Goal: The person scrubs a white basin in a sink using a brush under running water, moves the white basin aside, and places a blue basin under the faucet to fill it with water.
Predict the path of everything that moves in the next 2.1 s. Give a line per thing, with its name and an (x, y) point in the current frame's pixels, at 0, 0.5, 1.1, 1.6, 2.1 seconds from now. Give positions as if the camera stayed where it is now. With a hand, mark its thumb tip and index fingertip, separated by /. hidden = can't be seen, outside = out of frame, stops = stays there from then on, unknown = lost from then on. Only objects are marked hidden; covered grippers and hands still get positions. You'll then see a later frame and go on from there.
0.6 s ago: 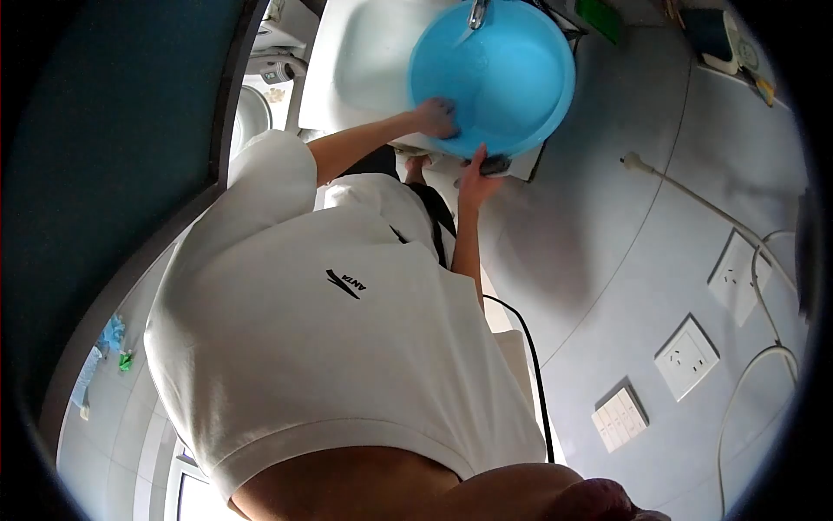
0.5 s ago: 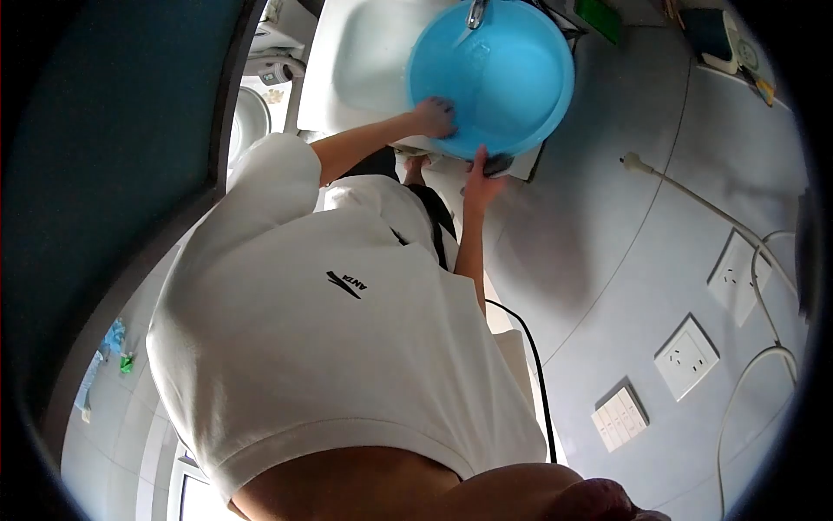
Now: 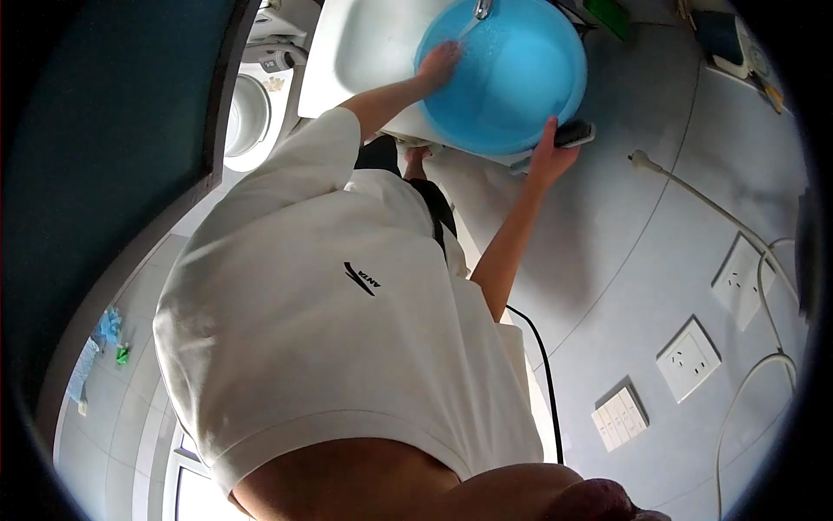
blue plastic basin: (501, 74) (497, 71) (503, 79) (530, 89) (534, 79)
scrub brush with dark bristles: (574, 134) (537, 153) (540, 133) (530, 93) (526, 116)
left hand: (456, 71)/(458, 47) (456, 136)/(461, 126) (456, 88)/(437, 72) (477, 116)/(471, 112) (497, 113)/(492, 124)
right hand: (551, 116)/(559, 122) (518, 130)/(526, 133) (517, 111)/(539, 115) (505, 81)/(520, 86) (509, 112)/(528, 108)

